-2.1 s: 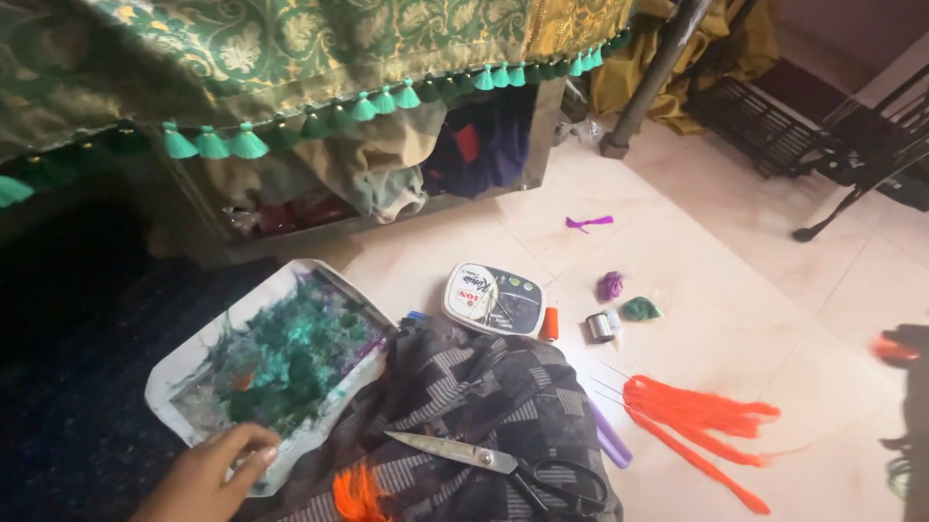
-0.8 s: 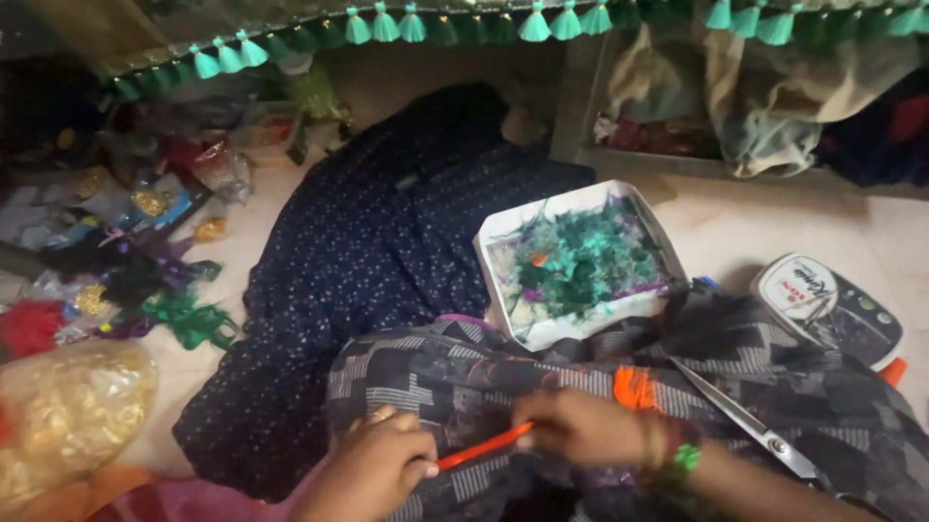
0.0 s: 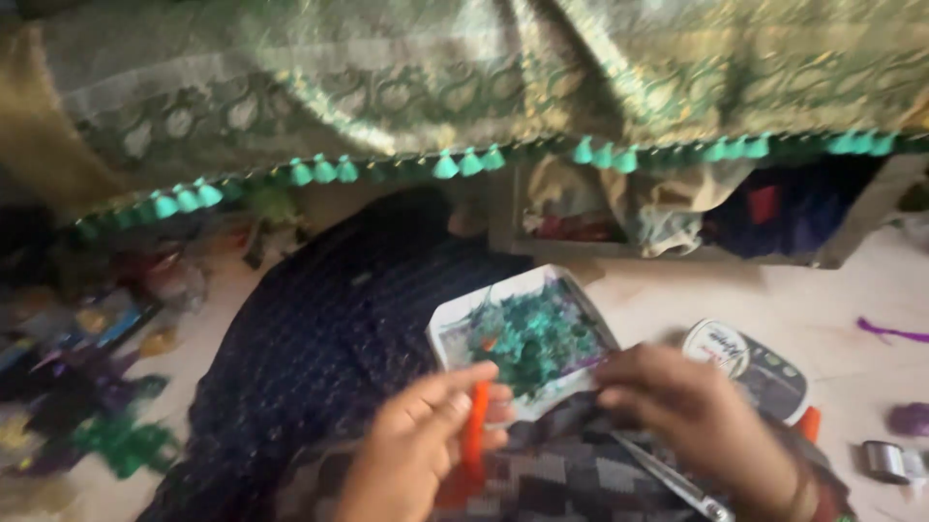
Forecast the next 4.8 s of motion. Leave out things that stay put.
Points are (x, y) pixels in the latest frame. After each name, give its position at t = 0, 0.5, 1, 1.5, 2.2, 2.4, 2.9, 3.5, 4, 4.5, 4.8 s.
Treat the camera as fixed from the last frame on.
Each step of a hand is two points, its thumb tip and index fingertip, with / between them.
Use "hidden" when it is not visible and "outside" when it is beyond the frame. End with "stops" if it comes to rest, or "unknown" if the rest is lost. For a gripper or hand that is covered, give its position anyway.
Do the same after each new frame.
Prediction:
orange thread bundle: (476, 432) (561, 399) (589, 435) (587, 450) (591, 446) (590, 451) (586, 433) (593, 433) (593, 458) (602, 396) (595, 359)
left hand: (457, 393)/(487, 376) (551, 405)/(563, 375) (563, 436)/(559, 415) (572, 442)/(574, 420) (572, 430)/(574, 411) (579, 446)/(572, 431) (566, 423)/(556, 415) (571, 425)/(566, 424) (588, 436)/(583, 422) (582, 387)/(579, 390) (587, 361)/(583, 364)
right hand: (611, 399)/(599, 375) (588, 419)/(583, 397) (600, 420)/(581, 377) (599, 438)/(601, 412) (617, 438)/(618, 418) (615, 445)/(614, 417) (615, 434)/(621, 414) (624, 432)/(628, 420) (611, 434)/(614, 410) (621, 395)/(628, 370) (610, 362)/(626, 344)

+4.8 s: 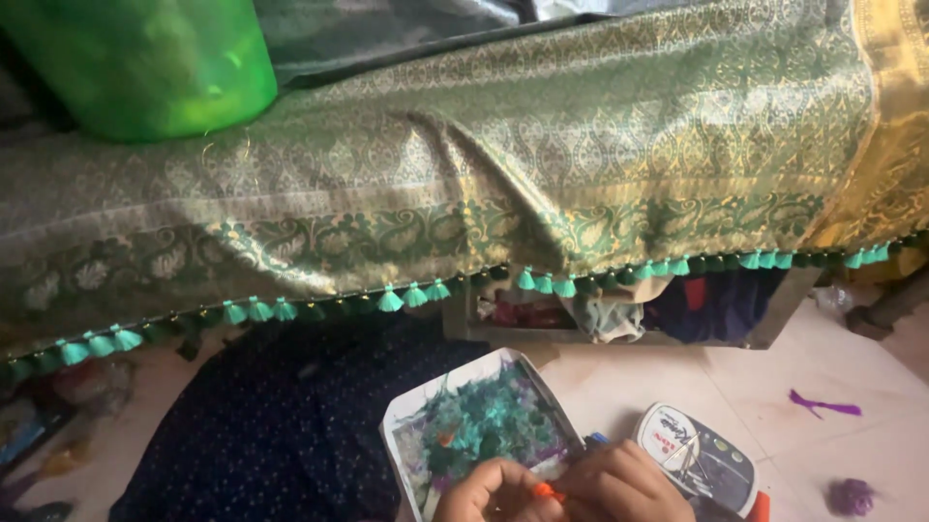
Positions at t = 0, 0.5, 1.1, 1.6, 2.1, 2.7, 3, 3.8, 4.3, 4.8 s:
orange thread bundle: (547, 493) (534, 458) (528, 446) (527, 450) (547, 462) (524, 443) (495, 440) (552, 467) (499, 426) (494, 485)
left hand: (540, 492)/(536, 494) (515, 451)/(517, 457) (518, 444)/(525, 447) (503, 443)/(514, 445) (492, 442)/(520, 464) (522, 451)/(513, 453) (458, 409)/(473, 427) (465, 482)/(485, 449) (410, 467)/(418, 403) (451, 461)/(435, 381)
right hand: (562, 501)/(576, 482) (563, 446)/(560, 423) (548, 456)/(549, 456) (550, 457)/(548, 422) (581, 450)/(577, 433) (568, 449)/(550, 402) (551, 466)/(528, 465) (642, 429)/(642, 422) (666, 416)/(667, 413) (623, 459)/(626, 448)

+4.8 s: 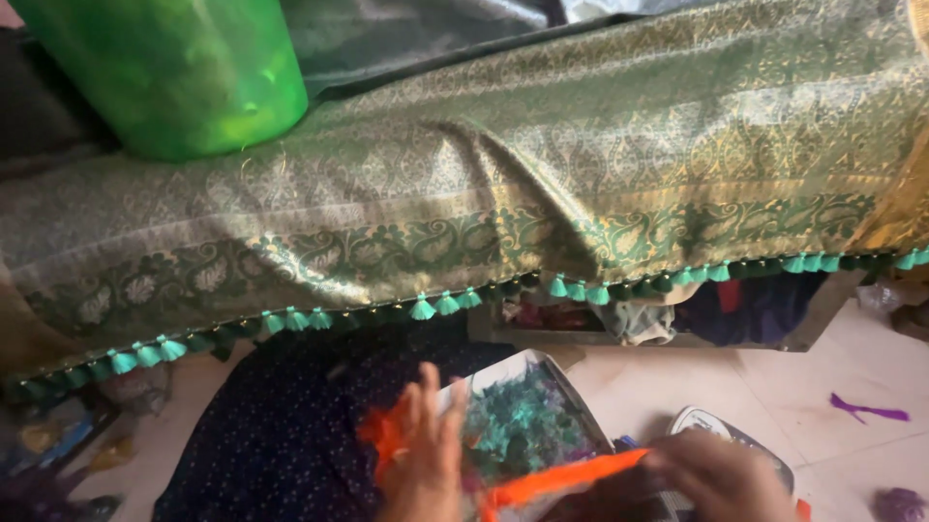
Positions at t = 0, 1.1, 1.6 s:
orange thread bundle: (523, 490) (537, 457) outside
left hand: (480, 464)/(464, 384) (311, 454)/(366, 390) outside
right hand: (655, 467)/(658, 456) (729, 464)/(731, 454) outside

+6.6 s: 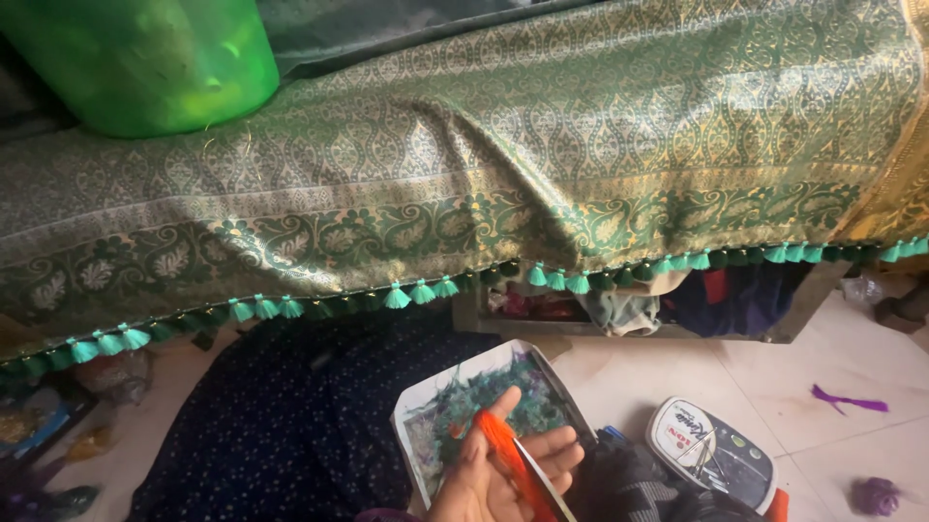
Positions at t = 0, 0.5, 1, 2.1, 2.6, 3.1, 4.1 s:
orange thread bundle: (508, 452) (462, 434) hidden (433, 467) (511, 443) (466, 521) (567, 441)
left hand: (468, 428)/(504, 390) (457, 397)/(496, 432) (564, 474)/(512, 501) (383, 373)/(418, 331) (392, 422)/(387, 402) (519, 460)/(499, 448) (478, 413)/(479, 399)

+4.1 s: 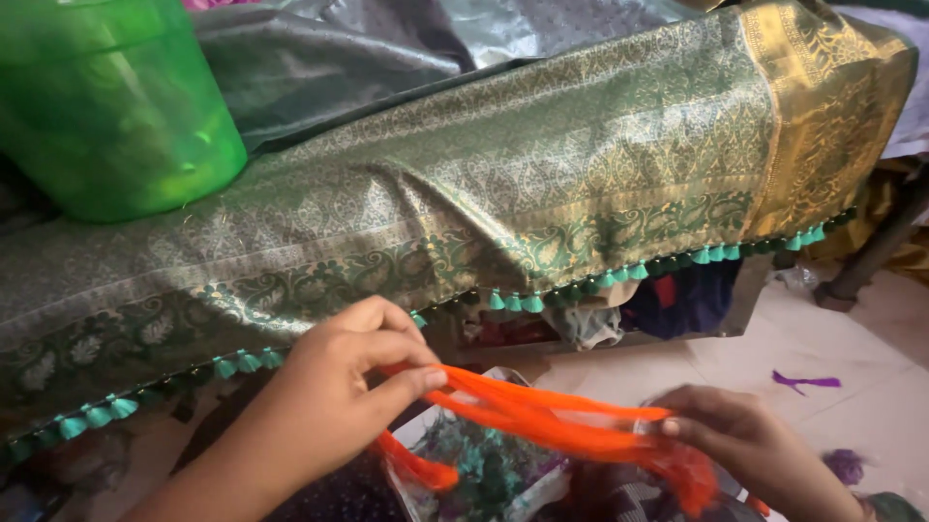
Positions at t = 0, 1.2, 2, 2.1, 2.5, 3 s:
orange thread bundle: (523, 412) (535, 386) (496, 434) (511, 441) (521, 435) (486, 470)
left hand: (437, 382)/(438, 374) (457, 368)/(446, 364) (400, 413)/(387, 417) (408, 415)/(398, 419) (463, 397)/(468, 387) (511, 401)/(495, 395)
right hand: (664, 422)/(658, 417) (715, 391)/(706, 397) (638, 440)/(642, 451) (656, 467)/(653, 476) (646, 485)/(638, 480) (491, 434)/(484, 407)

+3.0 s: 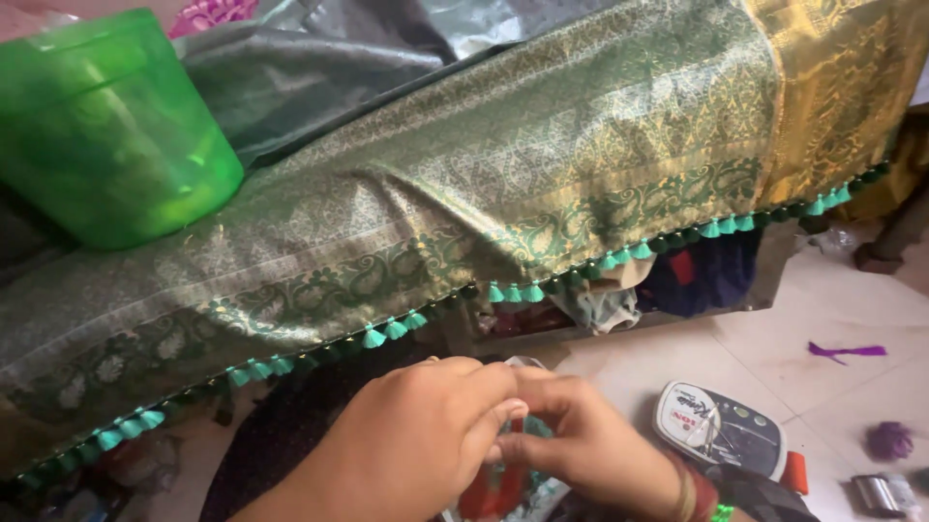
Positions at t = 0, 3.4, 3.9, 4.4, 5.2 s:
orange thread bundle: (493, 486) outside outside (558, 502) outside
right hand: (499, 446)/(492, 418) outside outside/(802, 519) outside/(583, 486) (605, 508)/(608, 521)

